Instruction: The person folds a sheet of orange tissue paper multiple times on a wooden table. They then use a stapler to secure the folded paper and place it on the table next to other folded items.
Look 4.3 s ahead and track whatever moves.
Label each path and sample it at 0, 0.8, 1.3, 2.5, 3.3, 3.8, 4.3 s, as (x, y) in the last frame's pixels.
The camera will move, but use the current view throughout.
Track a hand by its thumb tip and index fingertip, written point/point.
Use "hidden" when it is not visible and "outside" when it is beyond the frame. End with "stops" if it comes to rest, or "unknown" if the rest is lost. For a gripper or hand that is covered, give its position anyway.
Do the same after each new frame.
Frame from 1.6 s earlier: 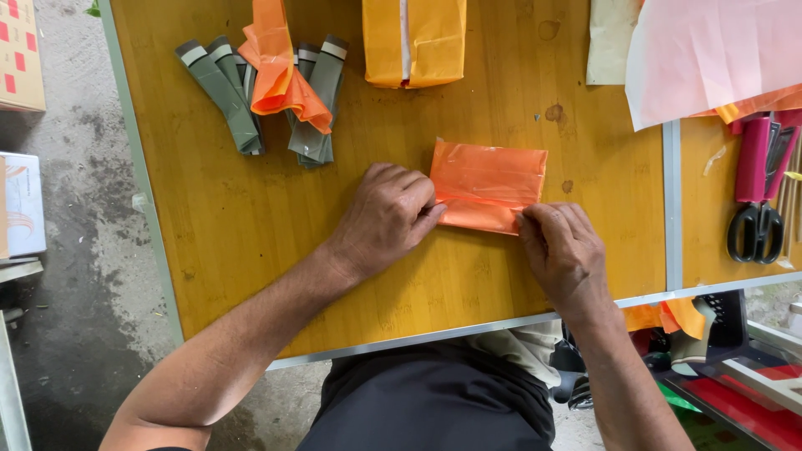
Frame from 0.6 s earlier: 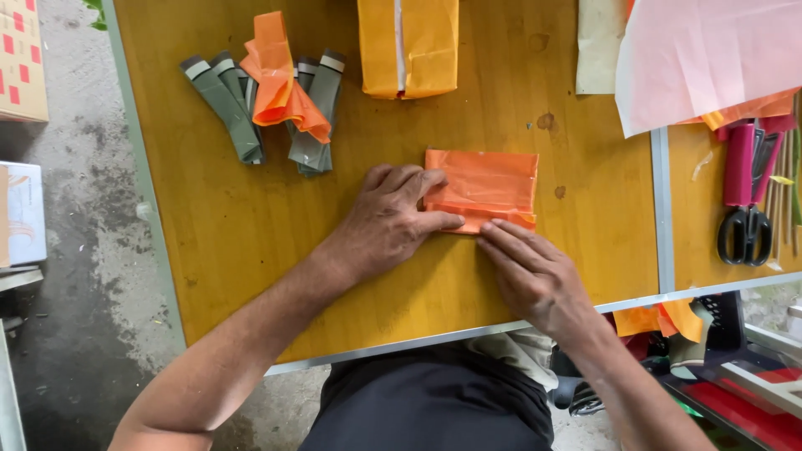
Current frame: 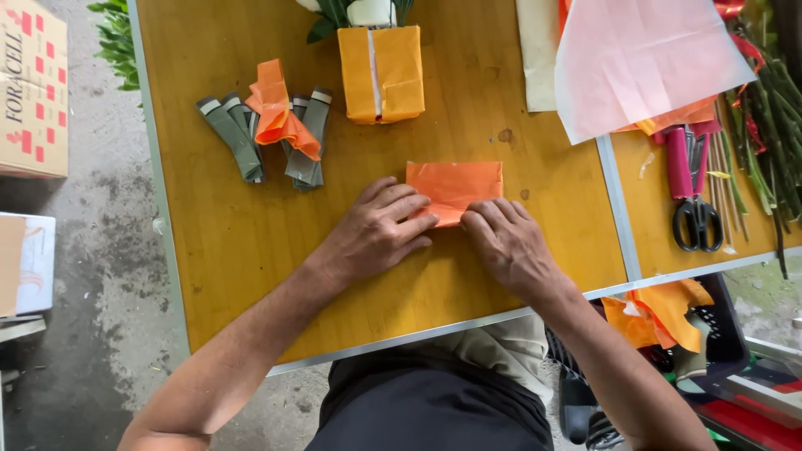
orange tissue paper sheet: (454, 192) (459, 239) (453, 246) (453, 243) (454, 236) (457, 238) (462, 237)
left hand: (432, 240)/(430, 220) (427, 211)/(433, 202) (415, 223)/(424, 217) (429, 260)/(419, 236) (423, 234)/(416, 233) (433, 240)/(432, 207) (434, 231)/(432, 225)
right hand: (472, 225)/(468, 223) (491, 222)/(483, 207) (483, 237)/(470, 230) (485, 240)/(471, 236) (485, 236)/(469, 227) (473, 231)/(475, 223) (489, 229)/(489, 226)

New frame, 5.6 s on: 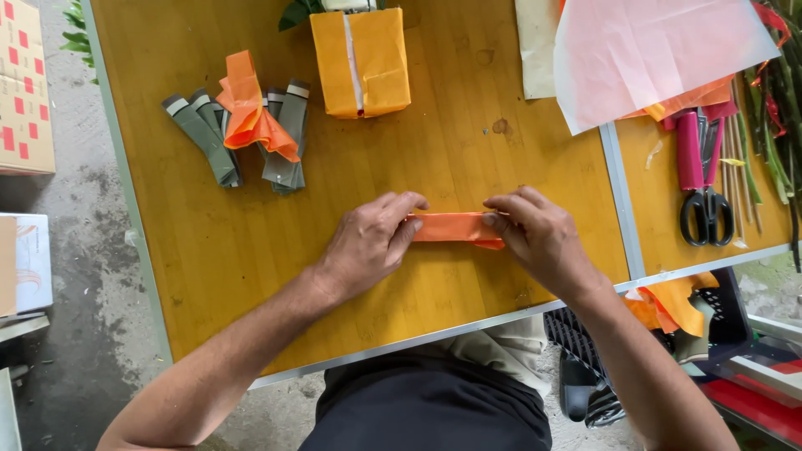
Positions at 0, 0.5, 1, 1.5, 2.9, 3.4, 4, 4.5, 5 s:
orange tissue paper sheet: (454, 228) (454, 225) (451, 224) (459, 222) (431, 235) (427, 218) (452, 224) (458, 217) (451, 219)
left hand: (420, 225)/(427, 210) (416, 222)/(422, 224) (415, 251)/(425, 217) (417, 227)/(428, 200) (412, 240)/(432, 219) (411, 216)/(406, 222) (427, 238)/(415, 238) (412, 249)/(414, 239) (423, 241)/(413, 237)
right hand: (488, 215)/(486, 204) (489, 218)/(486, 214) (486, 246)/(484, 218) (491, 239)/(485, 224) (444, 241)/(435, 228) (445, 223)/(441, 219) (476, 240)/(466, 234) (385, 191)/(383, 128) (501, 167)/(488, 118)

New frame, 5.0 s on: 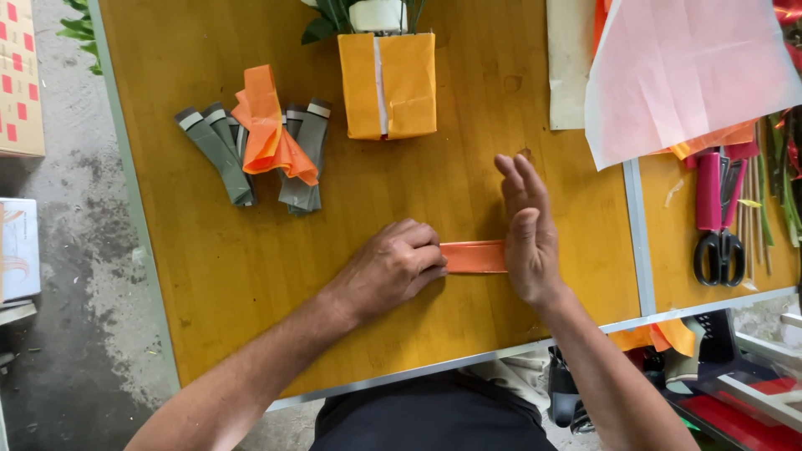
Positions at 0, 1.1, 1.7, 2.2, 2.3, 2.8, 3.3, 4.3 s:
orange tissue paper sheet: (474, 257) (500, 248) (472, 195) (317, 94) (325, 91) (404, 90) (396, 111) (402, 105)
left hand: (442, 273)/(432, 268) (513, 156)/(512, 155) (501, 123)/(513, 112) (295, 8)/outside (329, 3)/outside (362, 42)/outside (337, 42)/(365, 32) (364, 44)/(440, 7)
right hand: (533, 213)/(519, 158) (493, 233)/(494, 209) (479, 180)/(474, 170) outside outside (433, 0)/outside (412, 16)/(437, 12) outside

